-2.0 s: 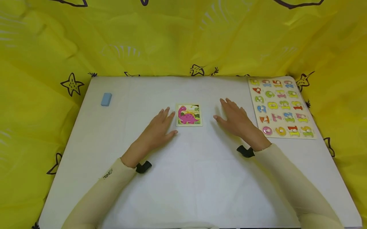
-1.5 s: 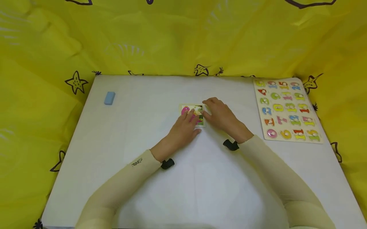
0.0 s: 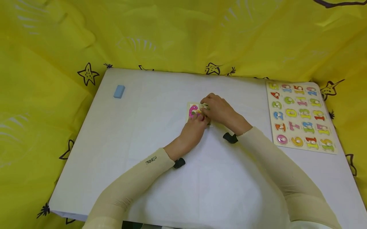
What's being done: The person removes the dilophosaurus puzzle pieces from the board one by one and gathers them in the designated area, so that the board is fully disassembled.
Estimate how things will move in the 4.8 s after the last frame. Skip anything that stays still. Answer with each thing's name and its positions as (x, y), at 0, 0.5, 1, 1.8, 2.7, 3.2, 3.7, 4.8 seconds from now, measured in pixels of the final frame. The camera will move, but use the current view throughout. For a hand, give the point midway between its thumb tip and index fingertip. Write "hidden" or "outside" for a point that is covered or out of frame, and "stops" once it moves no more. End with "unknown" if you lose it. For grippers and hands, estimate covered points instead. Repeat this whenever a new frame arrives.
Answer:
right hand: (204, 108) (198, 107) (196, 108) (196, 109) (196, 108) (195, 108) (195, 107) (197, 106)

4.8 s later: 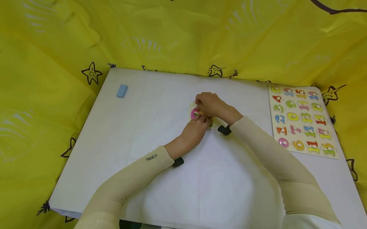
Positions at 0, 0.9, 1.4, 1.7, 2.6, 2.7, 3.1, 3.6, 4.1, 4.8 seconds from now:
jigsaw piece with pink dinosaur head: (196, 111) (228, 108) (228, 108) (227, 108) hidden hidden hidden (229, 108) stops
right hand: (199, 107) (232, 106) (231, 105) (232, 106) (208, 106) (207, 107) (207, 109) stops

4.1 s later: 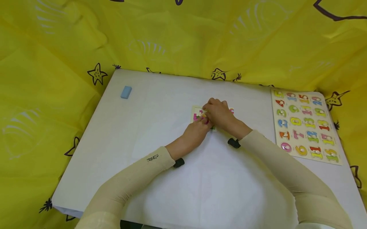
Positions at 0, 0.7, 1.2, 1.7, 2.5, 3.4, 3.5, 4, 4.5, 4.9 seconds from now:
pale jigsaw piece with small pink patch: (202, 112) (202, 112) (202, 112) (202, 110) (203, 112) (245, 112) (247, 113) (245, 112) (244, 112) hidden
right hand: (207, 112) (207, 111) (206, 111) (207, 111) (209, 113) (250, 109) (251, 111) (248, 109) (249, 111) (240, 107)

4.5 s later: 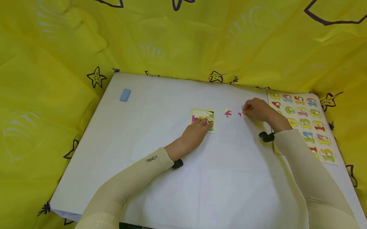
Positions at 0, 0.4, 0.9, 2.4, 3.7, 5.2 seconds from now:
jigsaw corner piece with green leaves: (210, 114) (210, 114) (210, 114) (211, 115) (249, 106) (261, 115)
right hand: (247, 112) (238, 109) (219, 114) (214, 114) (252, 104) (263, 113)

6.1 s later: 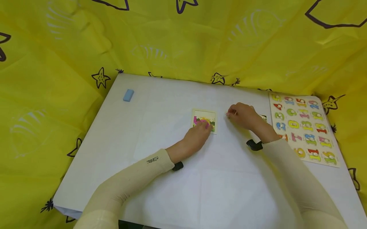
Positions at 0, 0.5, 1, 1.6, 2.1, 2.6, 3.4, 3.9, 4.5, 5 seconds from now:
jigsaw edge piece with pink dinosaur neck: (197, 120) (197, 120) (197, 120) (197, 120) (197, 120) (196, 120) (200, 110) (227, 122) (229, 125) (228, 125)
left hand: (211, 130) (216, 133) (214, 136) (212, 139) (213, 136) stops
right hand: (231, 115) (203, 118) (200, 119) (200, 119) (202, 119) (202, 120) (207, 110) (233, 121) (234, 123) (229, 121)

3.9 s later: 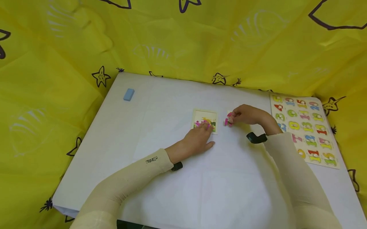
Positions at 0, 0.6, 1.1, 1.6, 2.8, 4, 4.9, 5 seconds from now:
jigsaw piece with pink dinosaur back: (205, 120) (205, 120) (205, 120) (205, 120) (206, 119) (210, 118) (247, 128) (246, 129)
right hand: (234, 122) (235, 123) (230, 122) (216, 119) (209, 118) (216, 115) (250, 125) (249, 124)

